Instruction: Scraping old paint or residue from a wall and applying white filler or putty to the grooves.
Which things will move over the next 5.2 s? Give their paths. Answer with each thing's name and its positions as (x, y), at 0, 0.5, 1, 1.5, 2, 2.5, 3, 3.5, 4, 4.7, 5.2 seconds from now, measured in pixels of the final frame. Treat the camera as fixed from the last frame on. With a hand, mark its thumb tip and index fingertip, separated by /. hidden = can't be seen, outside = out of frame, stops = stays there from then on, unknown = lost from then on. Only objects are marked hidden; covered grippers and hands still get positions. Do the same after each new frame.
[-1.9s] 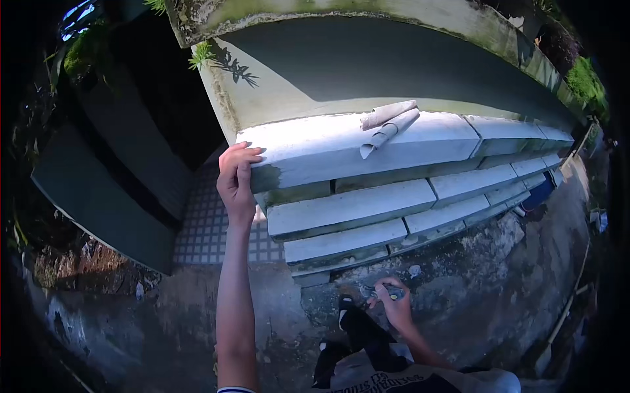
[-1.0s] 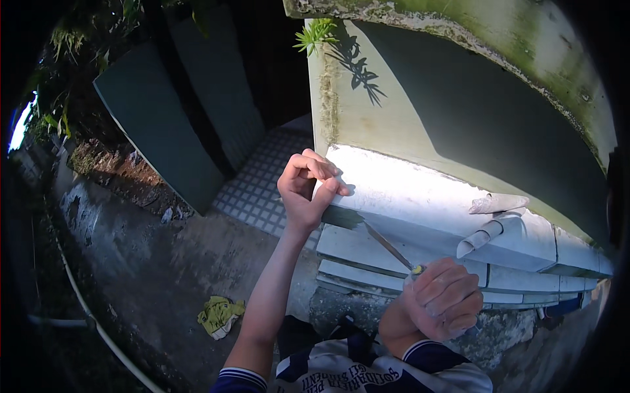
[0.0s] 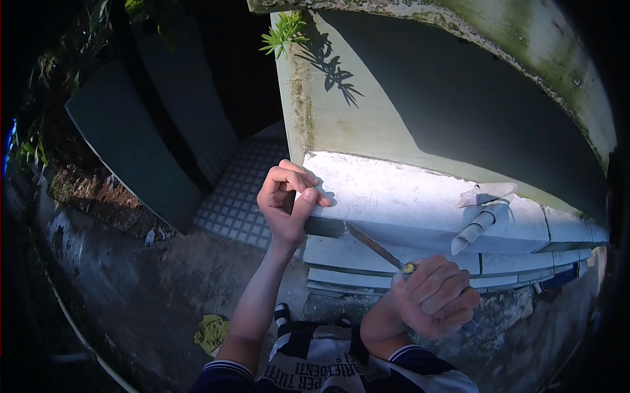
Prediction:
metal scraper with grey and yellow handle: (408, 268) (409, 280) (413, 284) (406, 282) (413, 284) (425, 285) (402, 281) (404, 277) (410, 283) (407, 285) (402, 282)
right hand: (457, 314)/(439, 314) (455, 319)/(438, 321) (459, 332)/(440, 330) (448, 331)/(430, 329) (460, 323)/(440, 326) (475, 327)/(450, 326) (452, 324)/(432, 328) (459, 323)/(439, 322) (454, 324)/(432, 325) (452, 333)/(434, 331) (450, 326)/(429, 325)

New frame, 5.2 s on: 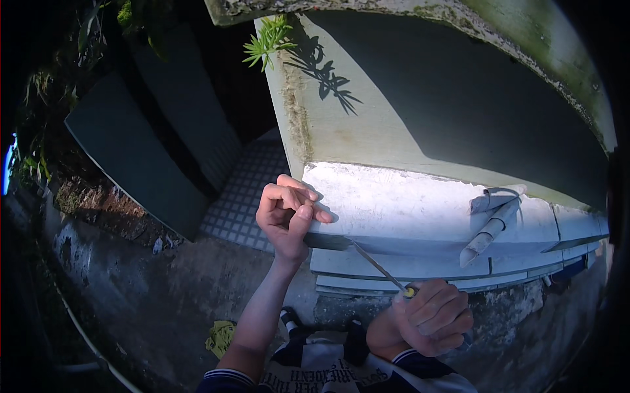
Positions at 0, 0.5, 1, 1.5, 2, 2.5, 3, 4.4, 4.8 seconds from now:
metal scraper with grey and yellow handle: (408, 292) (407, 290) (407, 288) (419, 292) (419, 304) (424, 311) (403, 306) (408, 288) (413, 292)
right hand: (457, 337)/(436, 335) (453, 329)/(433, 331) (459, 332)/(433, 333) (460, 328)/(438, 332) (452, 349)/(447, 345) (470, 344)/(446, 347) (427, 308)/(412, 312) (465, 329)/(446, 327) (457, 328)/(435, 328)

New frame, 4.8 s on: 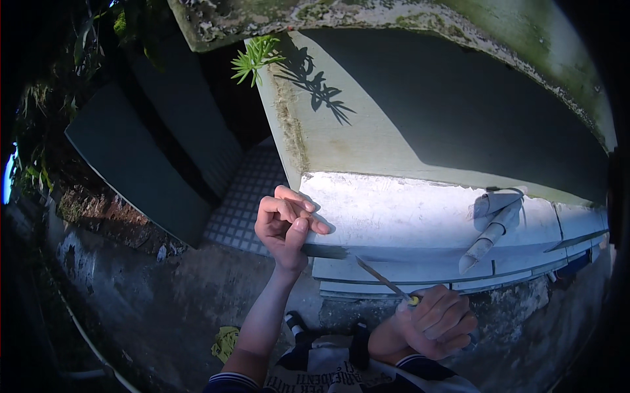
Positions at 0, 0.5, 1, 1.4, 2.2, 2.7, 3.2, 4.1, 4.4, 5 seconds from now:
metal scraper with grey and yellow handle: (412, 300) (423, 308) (387, 295) (414, 320) (439, 349) (396, 374) (401, 346) (410, 306) (412, 307) (396, 324)
left hand: (299, 216)/(289, 218) (300, 217)/(290, 219) (288, 223)/(281, 220) (270, 249)/(261, 236) (262, 336)/(252, 334) (267, 385)/(261, 376) (253, 339)/(244, 323) (300, 176)/(290, 148) (311, 143)/(272, 107) (311, 142)/(308, 140)
right hand: (456, 336)/(434, 335) (467, 341)/(441, 343) (428, 338)/(416, 337) (431, 331)/(426, 333) (442, 343)/(439, 353) (389, 367)/(389, 368) (441, 355)/(423, 357) (463, 352)/(444, 333) (469, 357)/(451, 336) (429, 376)/(424, 347)

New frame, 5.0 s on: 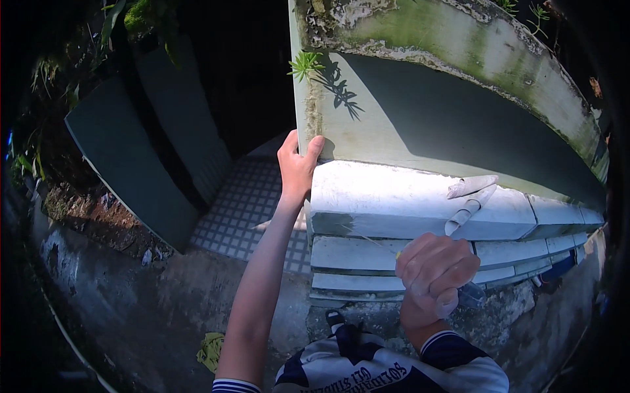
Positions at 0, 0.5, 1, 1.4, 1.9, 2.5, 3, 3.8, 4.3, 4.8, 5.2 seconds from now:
metal scraper with grey and yellow handle: (407, 259) (412, 258) (414, 245) (427, 248) (382, 242) (414, 246) (417, 243) (421, 252) (406, 258) (391, 252) (412, 249)
right hand: (443, 291)/(430, 287) (452, 292)/(441, 284) (461, 268)/(451, 273) (487, 280)/(466, 278) (403, 252)/(401, 264) (460, 280)/(449, 280) (468, 271)/(457, 276) (468, 280)/(457, 282) (449, 282)/(439, 287) (421, 260)/(420, 273) (465, 289)/(449, 289)

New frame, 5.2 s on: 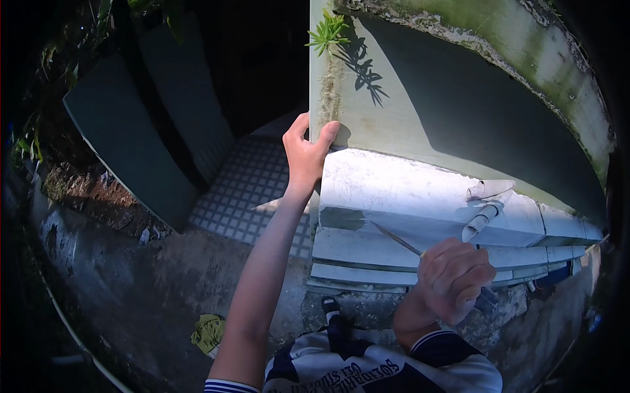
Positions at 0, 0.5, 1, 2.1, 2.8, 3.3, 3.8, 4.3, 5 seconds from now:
metal scraper with grey and yellow handle: (425, 256) (428, 266) (425, 270) (427, 253) (432, 256) (421, 249) (414, 250) (428, 252) (424, 254)
right hand: (478, 305)/(459, 300) (482, 302)/(461, 300) (472, 306)/(455, 305) (485, 289)/(455, 287) (490, 292)/(465, 297) (489, 289)/(459, 287) (469, 284)/(449, 287) (486, 287)/(464, 292) (484, 290)/(457, 291)

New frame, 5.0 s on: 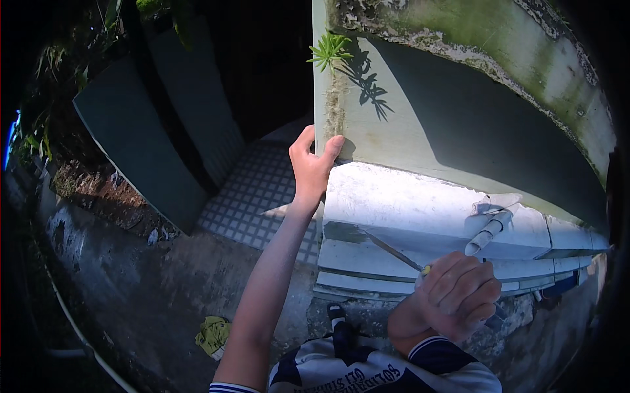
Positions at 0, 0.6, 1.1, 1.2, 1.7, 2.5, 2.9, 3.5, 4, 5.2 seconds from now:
metal scraper with grey and yellow handle: (426, 271) (420, 273) (420, 265) (430, 268) (429, 282) (399, 267) (403, 265) (408, 274) (415, 275) (416, 275)
right hand: (483, 311)/(458, 309) (458, 312)/(434, 304) (473, 305)/(449, 300) (478, 309)/(453, 304) (453, 331)/(448, 313) (436, 325)/(437, 307) (452, 326)/(443, 307) (468, 315)/(452, 308) (448, 328)/(441, 314) (447, 333)/(431, 322)

